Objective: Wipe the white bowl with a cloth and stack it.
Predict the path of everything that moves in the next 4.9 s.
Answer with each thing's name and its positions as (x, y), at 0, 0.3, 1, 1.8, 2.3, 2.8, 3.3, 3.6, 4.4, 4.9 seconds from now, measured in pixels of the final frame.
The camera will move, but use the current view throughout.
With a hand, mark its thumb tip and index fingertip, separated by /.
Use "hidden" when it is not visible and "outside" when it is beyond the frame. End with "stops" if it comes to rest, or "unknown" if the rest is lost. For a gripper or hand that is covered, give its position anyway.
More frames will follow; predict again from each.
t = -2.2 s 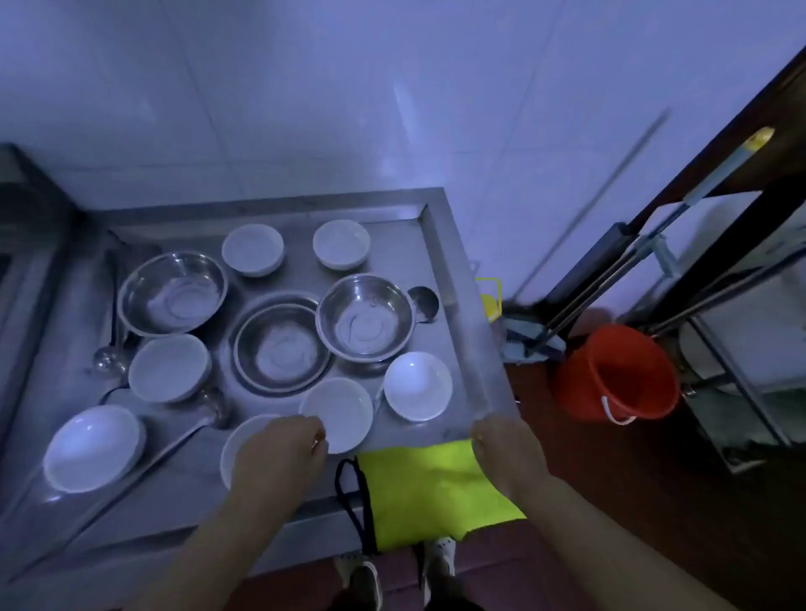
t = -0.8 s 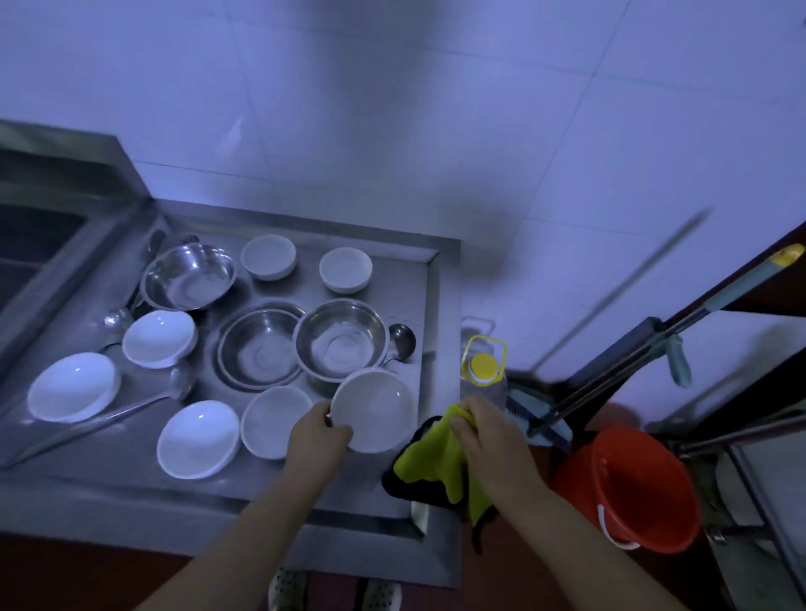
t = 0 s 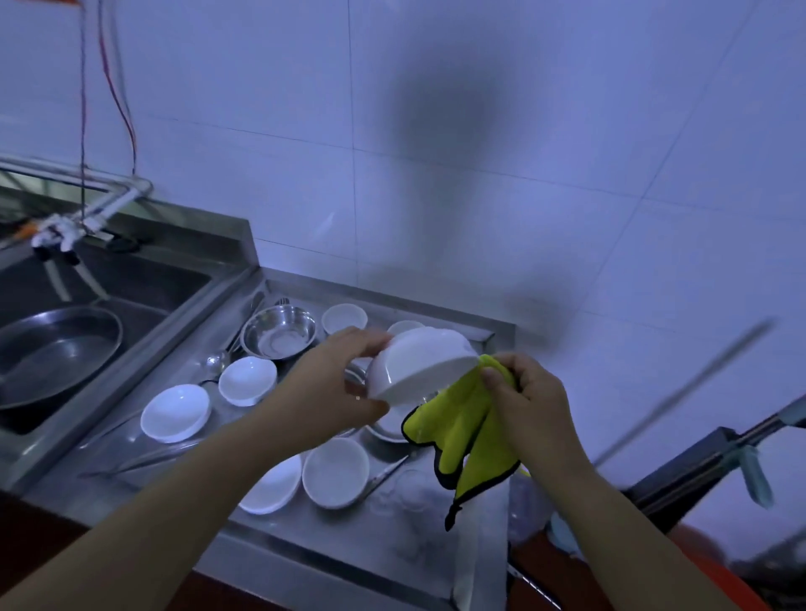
yellow-green cloth with black trim: (466, 428) (444, 398) (322, 398) (421, 322) (479, 329) (485, 353) (495, 352) (524, 270) (491, 390) (514, 376)
white ceramic bowl: (422, 363) (403, 355) (384, 275) (430, 242) (479, 223) (506, 208) (519, 190) (503, 217) (511, 239) (478, 273)
left hand: (385, 406)/(402, 339) (398, 400)/(386, 341) (338, 334)/(341, 278) (378, 261)/(392, 221) (433, 239)/(452, 183) (478, 240)/(481, 178) (483, 235)/(487, 193) (469, 208)/(475, 188) (495, 276)/(482, 221) (445, 292)/(451, 252)
right hand: (483, 366)/(480, 369) (443, 327)/(447, 331) (338, 342)/(340, 297) (419, 293)/(407, 260) (476, 270)/(457, 248) (490, 264)/(473, 231) (512, 248)/(479, 215) (524, 251)/(502, 243) (507, 293)/(478, 269) (530, 335)/(487, 289)

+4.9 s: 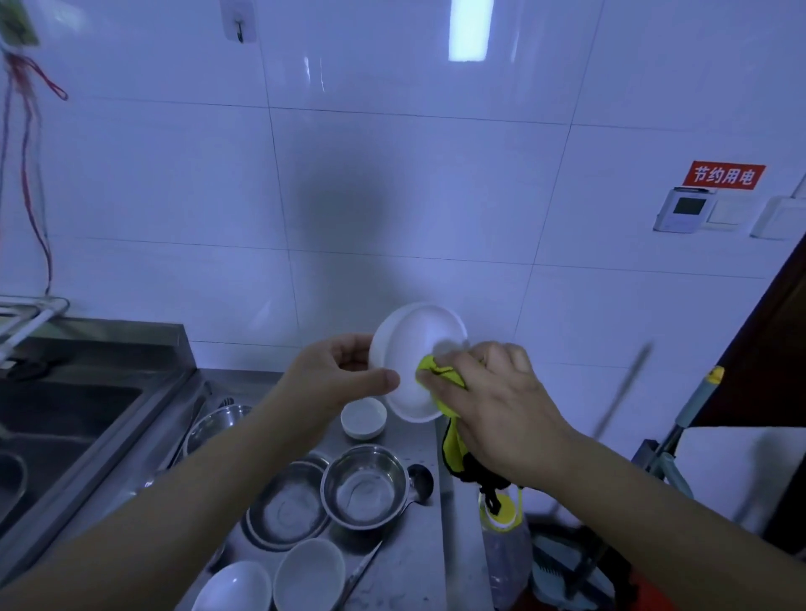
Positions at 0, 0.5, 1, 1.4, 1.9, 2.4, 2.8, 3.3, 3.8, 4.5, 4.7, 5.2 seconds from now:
yellow-green cloth with black trim: (461, 441) (495, 411) (454, 452) (401, 446) (474, 458) (480, 413) (462, 404) (461, 426) (455, 445) (445, 424) (440, 415) (473, 428)
white ceramic bowl: (418, 359) (426, 354) (425, 352) (422, 338) (431, 365) (431, 374) (431, 376) (423, 376) (409, 346) (416, 336) (406, 329) (422, 359)
left hand: (396, 385)/(394, 349) (410, 398)/(402, 356) (407, 401)/(404, 359) (402, 374)/(399, 347) (388, 400)/(398, 343) (399, 385)/(417, 387) (422, 375)/(441, 372) (414, 363)/(427, 356) (378, 334)/(394, 328) (400, 328)/(409, 322) (403, 336)/(414, 330) (393, 370)/(401, 359)
right hand: (467, 403)/(427, 371) (411, 406)/(386, 392) (406, 375)/(389, 356) (388, 426)/(383, 364) (456, 399)/(438, 395) (482, 353)/(474, 310) (449, 376)/(427, 336) (450, 353)/(416, 326) (457, 372)/(439, 345) (468, 357)/(466, 313) (430, 362)/(416, 316) (477, 334)/(454, 299)

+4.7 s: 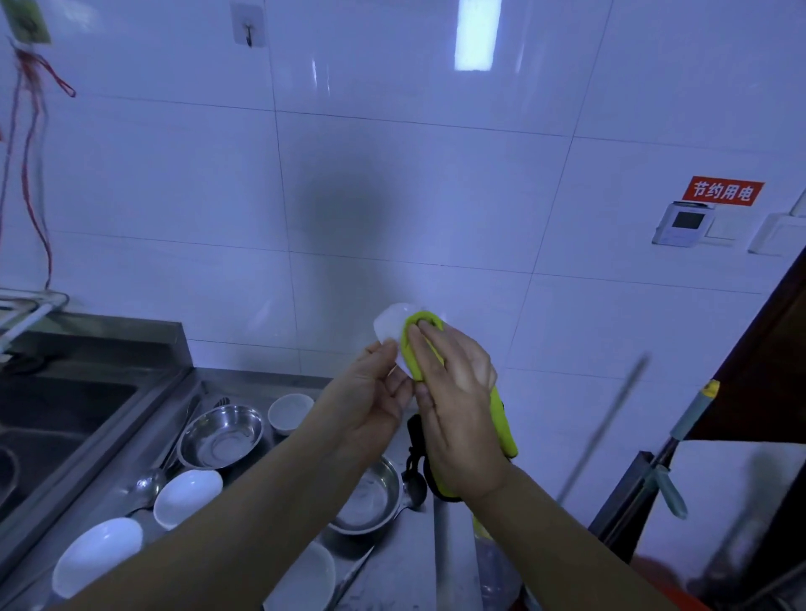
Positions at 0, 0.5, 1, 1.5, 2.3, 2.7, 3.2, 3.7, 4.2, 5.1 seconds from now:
yellow-green cloth with black trim: (435, 422) (467, 436) (427, 471) (458, 489) (410, 581) (428, 610) (542, 582) (548, 591) (487, 590) (265, 570)
white ceramic bowl: (403, 335) (417, 366) (395, 369) (411, 395) (400, 472) (421, 511) (449, 521) (462, 533) stops
white ceramic bowl: (304, 578) (304, 578) (304, 578) (304, 578) (304, 578) (304, 578) (304, 578) (304, 578) (303, 571) (276, 476)
left hand: (401, 342)/(412, 336) (389, 376)/(398, 365) (372, 438)/(389, 428) (376, 432)/(377, 444) (368, 498)/(364, 501) (388, 577)/(388, 561) (419, 579)/(433, 559) (435, 580)/(450, 576) (335, 571)/(331, 552) (236, 481)/(232, 464)
right hand: (426, 368)/(414, 322) (474, 342)/(452, 307) (423, 432)/(415, 396) (445, 434)/(433, 434) (421, 512)/(412, 510) (431, 545)/(425, 553) (547, 560)/(538, 538) (558, 570)/(536, 544) (494, 563)/(472, 543) (298, 537)/(306, 477)

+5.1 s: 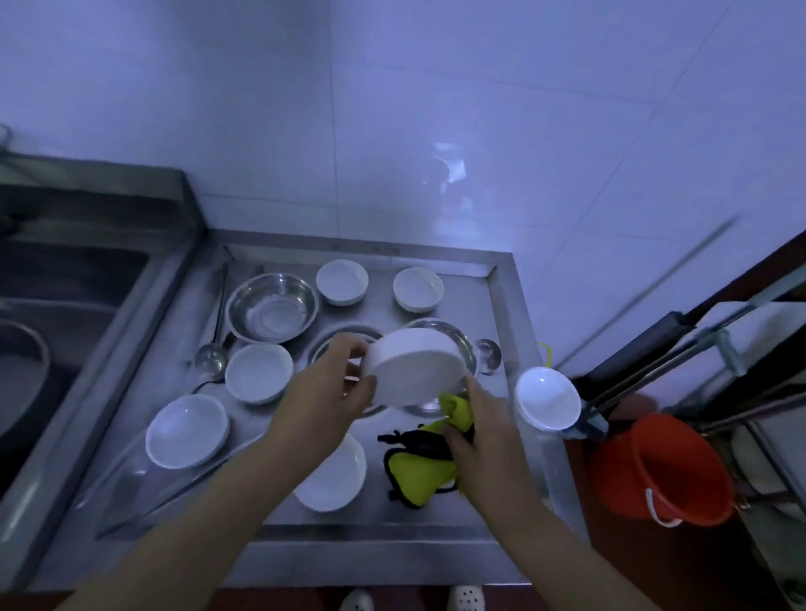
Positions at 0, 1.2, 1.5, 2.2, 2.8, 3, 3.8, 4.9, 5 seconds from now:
yellow-green cloth with black trim: (424, 460) (584, 390) (575, 405) (659, 396) (673, 387) (780, 270) (667, 438) (699, 406) (694, 417)
white ceramic bowl: (413, 367) (546, 250) (622, 205) (683, 187) (651, 212) (669, 172) (657, 223) (657, 262) (661, 238)
left hand: (374, 375)/(374, 359) (613, 349)/(548, 252) (648, 287)/(617, 219) outside (785, 285)/(732, 179) (720, 269)/(735, 145) (705, 289)/(681, 229) (707, 326)/(739, 255) (700, 311)/(716, 242)
right hand: (447, 425)/(451, 367) (559, 323)/(546, 290) (589, 309)/(613, 241) (650, 278)/(650, 244) (653, 291)/(624, 265) (661, 261)/(665, 227) (707, 321)/(635, 282) (718, 253)/(673, 195) (678, 279)/(632, 230)

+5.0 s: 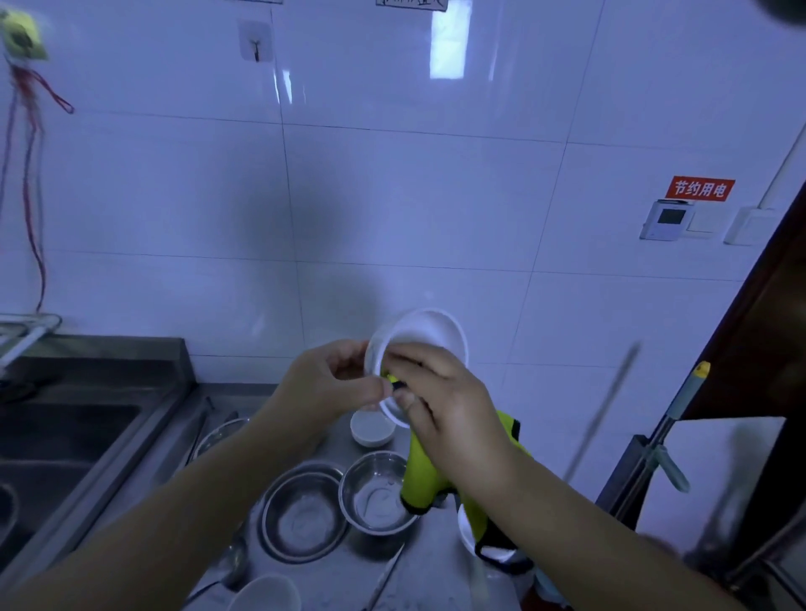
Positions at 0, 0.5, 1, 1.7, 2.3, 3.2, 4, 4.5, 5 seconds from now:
yellow-green cloth with black trim: (435, 469) (407, 470) (456, 466) (446, 423) (440, 444) (423, 428) (460, 448) (431, 495) (466, 550)
white ceramic bowl: (417, 360) (401, 333) (423, 363) (426, 357) (408, 349) (405, 339) (414, 373) (390, 397) (410, 431)
left hand: (392, 395)/(402, 360) (386, 365)/(383, 346) (384, 392)/(377, 346) (410, 362)/(422, 356) (389, 333)/(393, 339) (383, 332)/(398, 328) (390, 376)/(392, 376) (381, 443)/(387, 456) (381, 460)/(380, 477)
right hand: (407, 381)/(385, 357) (392, 401)/(391, 347) (440, 417)/(426, 393) (425, 391)/(433, 333) (447, 375)/(437, 338) (446, 379)/(437, 335) (471, 341)/(448, 313) (426, 451)/(410, 424) (436, 490)/(425, 472)

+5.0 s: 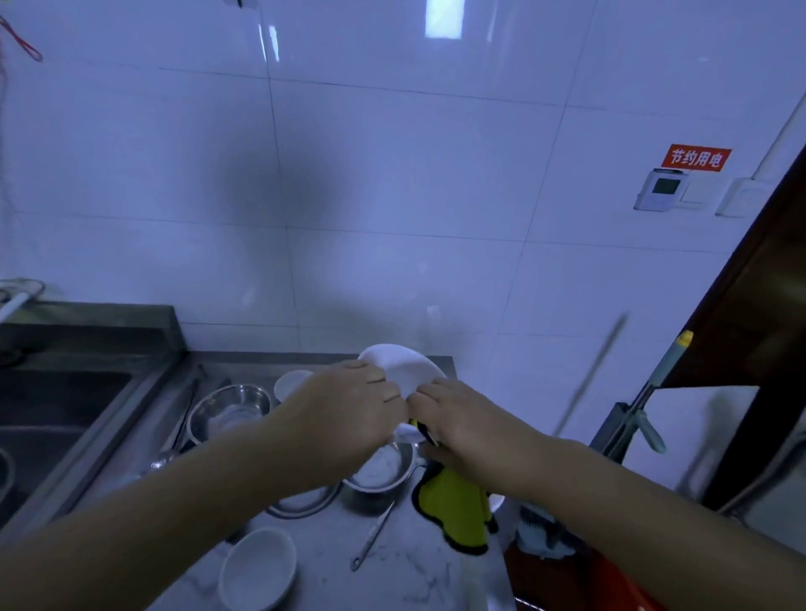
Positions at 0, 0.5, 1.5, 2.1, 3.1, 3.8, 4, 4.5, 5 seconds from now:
yellow-green cloth with black trim: (453, 498) (470, 503) (424, 550) (545, 548) (579, 538) (449, 530) (393, 548) (298, 610) (241, 487)
white ceramic bowl: (402, 384) (407, 404) (403, 448) (452, 474) (477, 476) stops
white ceramic bowl: (257, 568) (257, 568) (257, 568) (257, 568) (257, 568) (257, 568) (289, 464) (96, 432) (102, 376)
left hand: (373, 414)/(372, 430) (373, 436)/(367, 441) (359, 484)/(354, 480) (460, 496)/(452, 488) (464, 528)/(471, 509) (327, 566)/(327, 526) (245, 563)/(228, 545) (211, 559)/(205, 563) (179, 433)/(188, 395)
right hand: (426, 444)/(416, 427) (442, 450)/(422, 438) (429, 493)/(407, 472) (552, 513)/(543, 490) (570, 512)/(561, 490) (438, 493)/(430, 477) (386, 508)/(376, 494) (304, 546)/(296, 537) (259, 442)/(270, 381)

